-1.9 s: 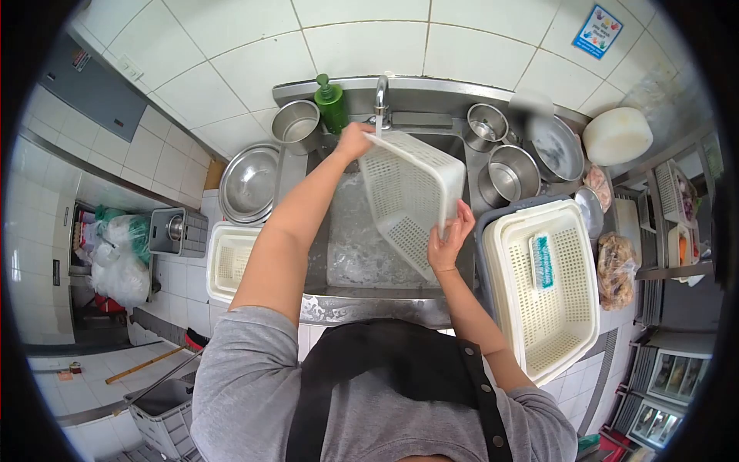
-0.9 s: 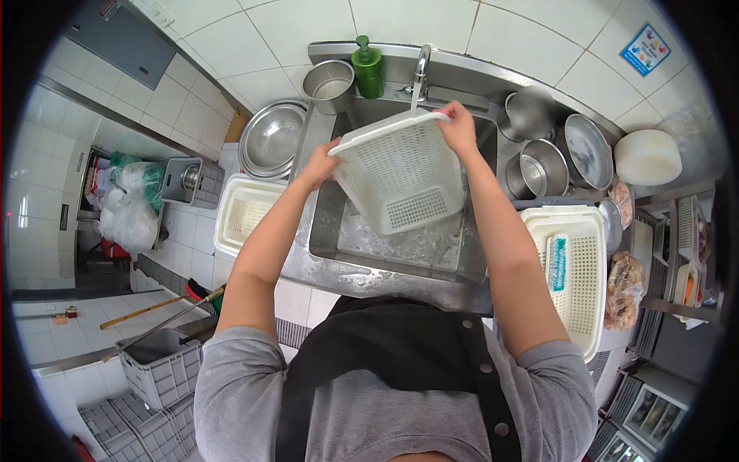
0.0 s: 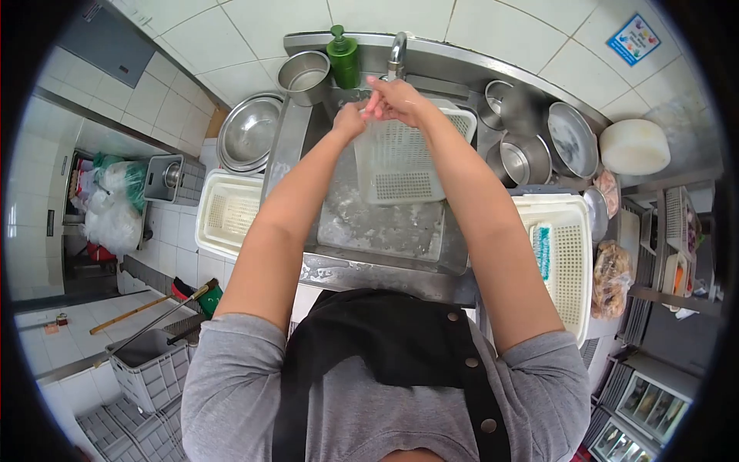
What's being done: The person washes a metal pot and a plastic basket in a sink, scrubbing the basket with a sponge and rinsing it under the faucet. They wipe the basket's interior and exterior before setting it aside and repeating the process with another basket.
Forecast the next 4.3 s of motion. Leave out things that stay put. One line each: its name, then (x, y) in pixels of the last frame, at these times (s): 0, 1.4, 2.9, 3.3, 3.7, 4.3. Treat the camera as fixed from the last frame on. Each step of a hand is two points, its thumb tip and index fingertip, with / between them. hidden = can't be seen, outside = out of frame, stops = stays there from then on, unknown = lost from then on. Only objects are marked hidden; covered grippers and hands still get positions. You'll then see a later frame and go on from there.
white perforated plastic basket: (410, 156) (415, 147) (400, 144) (376, 174) (296, 137) (219, 140)
small white plastic basket: (233, 215) (233, 215) (233, 215) (233, 215) (233, 215) (217, 212)
left hand: (362, 119)/(367, 105) (300, 178)/(301, 173) (344, 224)/(346, 220) (317, 234)/(320, 228) (235, 214)/(239, 212) (212, 236)/(213, 238)
right hand: (372, 83)/(368, 103) (450, 130)/(447, 126) (448, 149)/(450, 149) (436, 152)/(430, 150) (385, 111)/(374, 83) (249, 134)/(246, 119)

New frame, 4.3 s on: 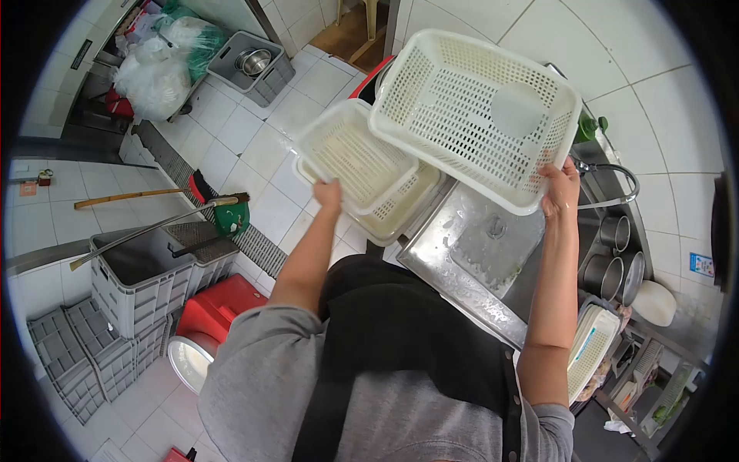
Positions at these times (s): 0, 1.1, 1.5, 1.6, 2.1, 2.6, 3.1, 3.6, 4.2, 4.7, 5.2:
white perforated plastic basket: (476, 118) (373, 176) hidden hidden hidden hidden hidden hidden hidden hidden hidden
white perforated plastic basket: (577, 359) (577, 359) (577, 359) (577, 359) (577, 359) (577, 364) (593, 361) (586, 291) (553, 237) (573, 233) (564, 230)
small white plastic basket: (356, 156) (373, 170) stops
teal and white scrub brush: (581, 344) (581, 344) (581, 344) (581, 344) (581, 344) (582, 353) (580, 428) (569, 365) stops
left hand: (332, 179)/(328, 179) (356, 193)/(351, 201) (387, 175)/(372, 189) (452, 170)/(432, 182) (599, 187)/(594, 190) (599, 331)/(603, 326) (616, 330)/(620, 330) (573, 262)/(583, 238) (538, 218)/(547, 205) (587, 209)/(590, 210) (547, 216)/(554, 212)
right hand: (541, 167)/(544, 150) (520, 233)/(510, 226) (586, 372)/(589, 375) (572, 398)/(574, 408) (561, 385)/(574, 388) (576, 360)/(579, 361) (580, 421)/(573, 425) (562, 371)/(568, 370) (601, 324)/(604, 320) (598, 323)/(604, 320) (628, 332)/(636, 327)

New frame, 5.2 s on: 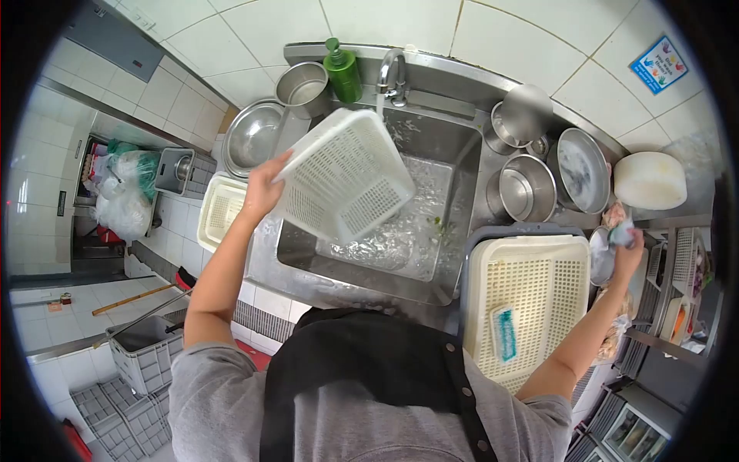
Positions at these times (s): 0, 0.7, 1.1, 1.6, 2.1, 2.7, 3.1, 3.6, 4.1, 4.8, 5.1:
white perforated plastic basket: (344, 177) (323, 219) (325, 225) (318, 224) (317, 228) (322, 228) (321, 228) (322, 232) (320, 232) (320, 224) (323, 226)
soapy scouring sponge: (622, 234) (361, 200) (342, 207) (339, 205) (318, 211) (346, 256) (337, 258) (285, 203) (360, 235) (329, 286) (389, 214)
left hand: (282, 182)/(289, 173) (252, 243)/(248, 236) (249, 239)/(242, 223) (239, 235)/(234, 223) (240, 229)/(235, 218) (243, 225)/(239, 216) (243, 226)/(240, 219) stops
right hand: (618, 242)/(626, 230) (358, 203)/(368, 204) (336, 216)/(338, 209) (331, 205)/(336, 196) (308, 223)/(310, 216) (337, 263)/(351, 254) (333, 266)/(335, 260) (296, 216)/(293, 207) (361, 245)/(366, 237) (319, 287)/(331, 277) (379, 223)/(390, 207)

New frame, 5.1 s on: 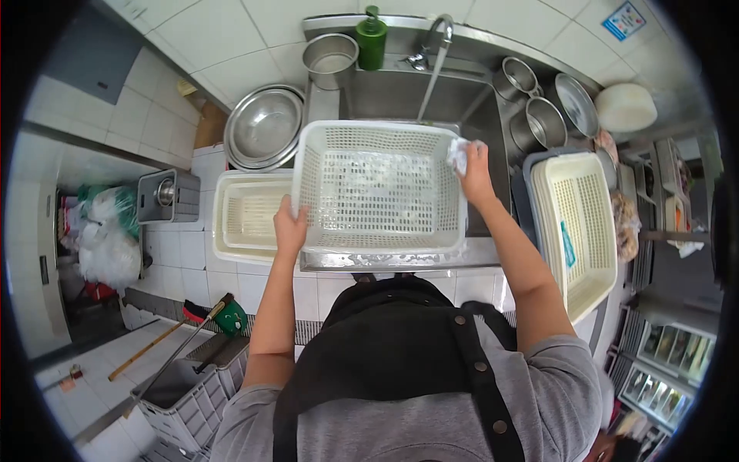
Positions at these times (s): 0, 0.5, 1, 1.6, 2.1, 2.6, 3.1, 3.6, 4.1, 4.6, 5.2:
white perforated plastic basket: (381, 188) (390, 184) (397, 195) (398, 206) (446, 137) (438, 166) (428, 176) (422, 174) (431, 185) (414, 161) (426, 119)
soapy scouring sponge: (460, 156) (321, 123) (340, 237) (472, 199) (443, 134) (448, 153) (440, 144) (435, 166) (442, 139) (459, 195) (623, 179)
left hand: (305, 207)/(298, 202) (312, 199)/(304, 198) (316, 198)/(307, 202) (314, 151)/(315, 140) (371, 126)/(380, 145) (355, 138)/(375, 147) (347, 153)/(369, 155) (349, 155)/(368, 154) (365, 160)/(385, 164) (368, 134)/(385, 137) (400, 92)/(407, 86)
right hand: (451, 166)/(460, 149) (322, 136)/(322, 117) (344, 245)/(337, 232) (473, 219)/(463, 196) (436, 145)/(447, 122) (449, 157)/(457, 139) (454, 145)/(454, 131) (439, 172)/(439, 153) (440, 144)/(442, 131) (459, 214)/(454, 201) (624, 178)/(631, 175)

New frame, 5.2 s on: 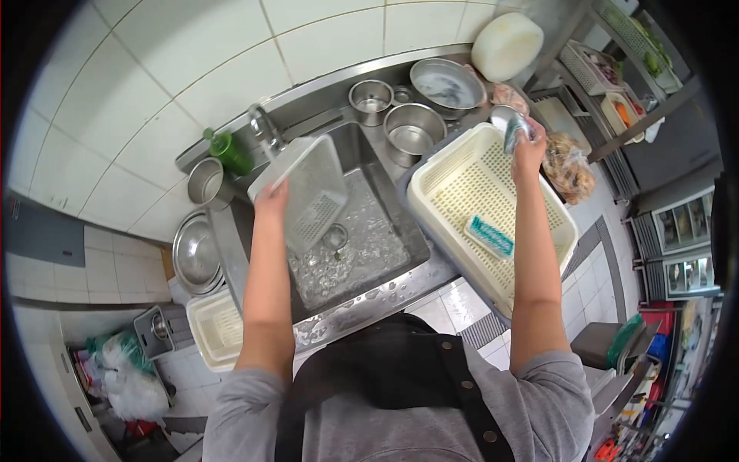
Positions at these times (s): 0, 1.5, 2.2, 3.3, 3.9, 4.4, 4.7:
white perforated plastic basket: (303, 194) (271, 208) (298, 195) (311, 201) (313, 221) (326, 203) (286, 213)
left hand: (268, 186)/(273, 175) (258, 183)/(274, 173) (244, 219)/(255, 214) (260, 171)/(264, 159) (288, 174)/(288, 169) (289, 172)/(293, 162) (239, 217)/(233, 200)
right hand: (516, 129)/(523, 120) (281, 185)/(277, 176) (284, 158)/(280, 154) (364, 218)/(375, 200) (346, 202)/(340, 194) (367, 237)/(376, 232) (329, 191)/(336, 184)

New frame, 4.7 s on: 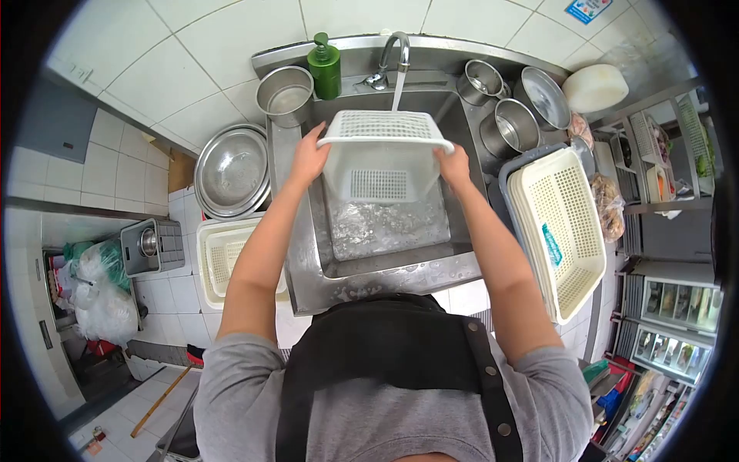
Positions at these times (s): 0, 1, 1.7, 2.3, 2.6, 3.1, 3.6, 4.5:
white perforated plastic basket: (383, 156) (408, 151) (400, 156) (418, 185) (412, 183) (373, 197) (290, 166) (236, 278)
small white plastic basket: (229, 261) (229, 261) (229, 261) (229, 261) (229, 261) (240, 264) (217, 281) (171, 322)
left hand: (327, 142)/(325, 121) (368, 131)/(366, 113) (366, 179)/(348, 157) (308, 263)/(306, 254) (251, 290)/(252, 290) (234, 280)/(237, 281) (215, 303)/(214, 302) (182, 349)/(182, 347)
right hand: (435, 150)/(441, 147) (390, 102)/(387, 108) (468, 121)/(434, 112) (488, 135)/(436, 129) (484, 120)/(432, 94) (480, 209)/(449, 170) (383, 203)/(387, 164) (264, 291)/(274, 277)

